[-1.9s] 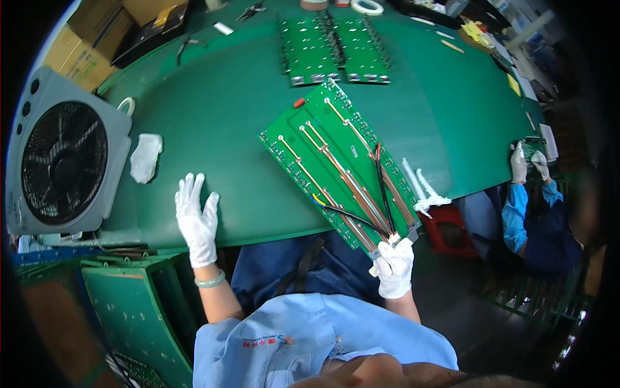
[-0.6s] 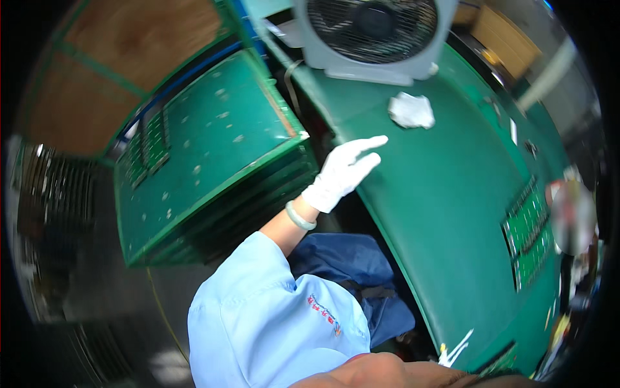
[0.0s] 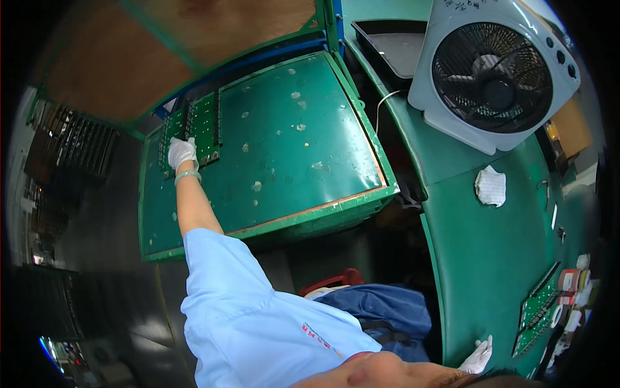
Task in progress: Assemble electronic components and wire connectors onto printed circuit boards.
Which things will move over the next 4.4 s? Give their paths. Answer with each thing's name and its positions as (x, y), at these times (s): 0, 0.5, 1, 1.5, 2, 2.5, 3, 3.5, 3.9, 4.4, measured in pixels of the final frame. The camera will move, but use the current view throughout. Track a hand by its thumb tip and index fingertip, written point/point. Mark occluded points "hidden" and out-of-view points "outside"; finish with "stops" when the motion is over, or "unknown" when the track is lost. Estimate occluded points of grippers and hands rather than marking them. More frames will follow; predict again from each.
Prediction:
pair of green circuit boards: (192, 134) (194, 126) (223, 147) (571, 279) (535, 370) (524, 374) stops
green hinged rack shelf with wooden underside: (266, 150) (266, 150) (266, 150) (266, 150) (266, 150) (266, 150) (266, 150) (265, 168) (259, 100) (192, 50)
small flat blade tool with taped handle: hidden hidden hidden (466, 378) (456, 378) (453, 378) (461, 382) stops
left hand: (191, 137)/(174, 140) (192, 126)/(182, 134) (209, 167)/(211, 158) (552, 277)/(556, 269) (539, 368)/(541, 357) (526, 384)/(530, 374) (325, 253)/(315, 225) (248, 224)/(253, 203) (162, 152)/(148, 136) (172, 10)/outside
right hand: (486, 342)/(491, 337) (480, 344)/(484, 339) (469, 341)/(479, 335) (474, 371)/(480, 359) (464, 373)/(472, 361) (462, 374)/(469, 360) (475, 384)/(481, 372) unknown

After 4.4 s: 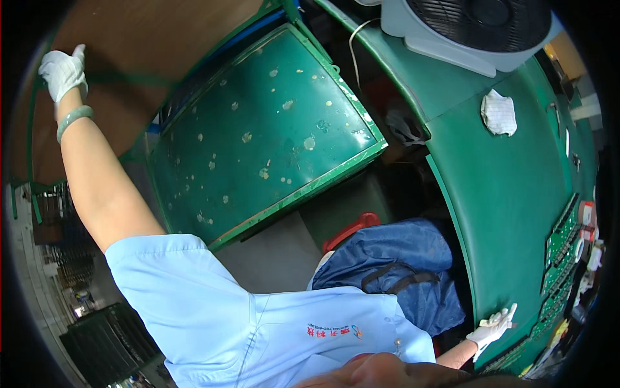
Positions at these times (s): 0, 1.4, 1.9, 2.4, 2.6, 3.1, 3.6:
green circuit board with rows of transistors: (562, 233) (562, 233) (562, 233) (563, 227) (538, 235) (501, 252) (520, 283)
green hinged rack shelf with wooden underside: (126, 63) (338, 6) stops
small flat blade tool with taped handle: (496, 323) hidden (537, 267) (549, 211) (541, 222) (512, 258) (464, 299)
left hand: (89, 43)/(64, 47) (269, 155)/(286, 124) (310, 159)/(313, 125) (456, 222)/(465, 213) (474, 234)/(485, 220) (496, 197)/(495, 182) (512, 254)/(522, 248)
right hand: (512, 314)/(515, 304) (501, 315)/(502, 301) (534, 262)/(538, 256) (545, 216)/(542, 218) (510, 253)/(507, 250) (483, 289)/(497, 280) (467, 293)/(484, 282)

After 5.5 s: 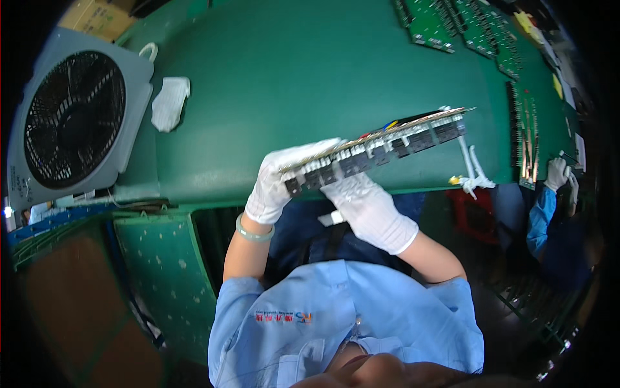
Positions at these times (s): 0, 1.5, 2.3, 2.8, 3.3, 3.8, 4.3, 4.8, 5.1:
green circuit board with rows of transistors: (376, 150) (375, 152) (371, 153) (357, 138) (370, 151) (363, 154) (367, 158) stops
small flat blade tool with taped handle: (332, 218) (389, 215) (399, 202) (446, 214) (427, 204) (321, 220) (359, 200) (396, 179) (387, 183)
left hand: (303, 175)/(325, 146) (290, 157)/(311, 150) (272, 157)/(288, 144) (277, 160)/(272, 144) (289, 174)/(303, 153) (297, 171)/(317, 152) (309, 171)/(327, 148) (295, 183)/(299, 171) (293, 188)/(289, 169)
right hand: (338, 212)/(327, 182) (390, 206)/(384, 172) (415, 198)/(409, 165) (434, 203)/(446, 181) (419, 197)/(422, 178) (340, 222)/(329, 192) (377, 215)/(378, 189) (398, 180)/(404, 171) (391, 187)/(393, 180)

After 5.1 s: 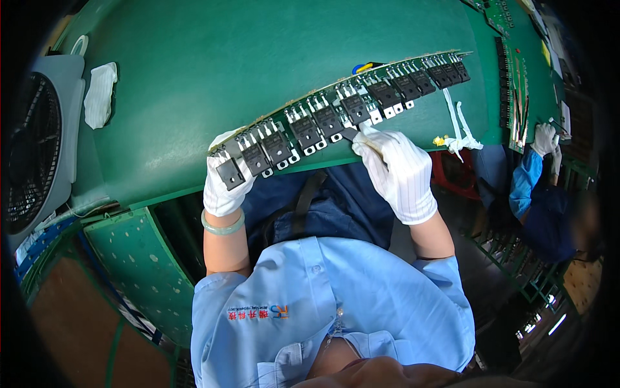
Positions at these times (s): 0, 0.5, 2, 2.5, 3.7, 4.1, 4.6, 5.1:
green circuit board with rows of transistors: (337, 114) (345, 111) (347, 121) (349, 120) (344, 126) (327, 122) (344, 118) (316, 137)
small flat blade tool with taped handle: (363, 141) (367, 145) (398, 134) (400, 135) (429, 139) (439, 126) (440, 120) (396, 145)
left hand: (251, 154)/(243, 133) (256, 153)/(252, 131) (263, 165)/(261, 128) (255, 168)/(263, 131) (244, 166)/(252, 138) (221, 162)/(218, 138) (240, 149)/(239, 141) (200, 168)/(209, 147)
right hand: (368, 146)/(371, 137) (371, 148)/(374, 138) (389, 134)/(395, 126) (394, 133)/(400, 126) (420, 132)/(428, 124) (432, 131)/(435, 127) (435, 129)/(437, 118) (391, 145)/(399, 135)

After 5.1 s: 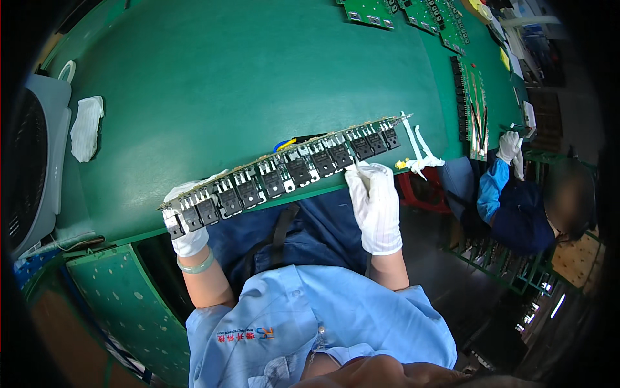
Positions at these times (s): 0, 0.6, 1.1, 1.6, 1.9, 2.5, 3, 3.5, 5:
green circuit board with rows of transistors: (287, 175) (295, 153) (314, 148) (316, 149) (318, 155) (320, 156) (338, 154) (341, 156) (318, 128)
small flat blade tool with taped handle: (360, 175) (348, 186) (335, 194) (335, 190) (339, 187) (331, 194) (357, 195) (328, 210) (335, 142)
left hand: (182, 208)/(188, 187) (225, 187)/(221, 181) (244, 194)/(242, 180) (246, 194)/(244, 178) (252, 203)/(263, 161) (253, 200)/(269, 163) (267, 197)/(296, 150) (276, 196)/(301, 155) (268, 196)/(274, 151)
right hand: (356, 176)/(362, 165) (344, 189)/(344, 174) (328, 195)/(336, 183) (327, 192)/(335, 184) (327, 186)/(335, 181) (330, 194)/(337, 171) (344, 199)/(357, 171) (314, 202)/(318, 194) (331, 146)/(335, 143)

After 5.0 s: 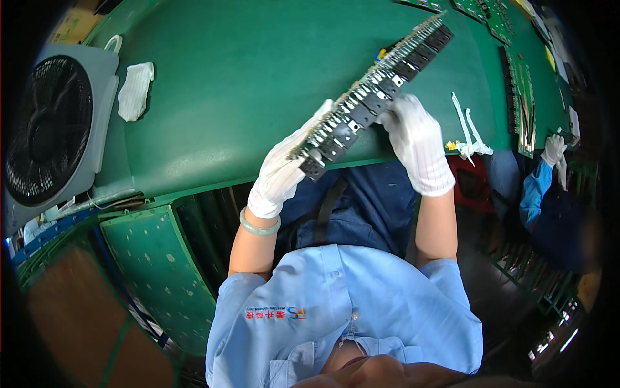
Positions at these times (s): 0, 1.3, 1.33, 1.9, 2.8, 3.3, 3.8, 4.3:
small flat blade tool with taped handle: (389, 114) (356, 185) stops
left hand: (320, 155)/(328, 115) (324, 167)/(338, 114) (324, 167)/(337, 114) (324, 163)/(340, 112) stops
right hand: (385, 118)/(389, 116) (344, 183)/(345, 175) stops

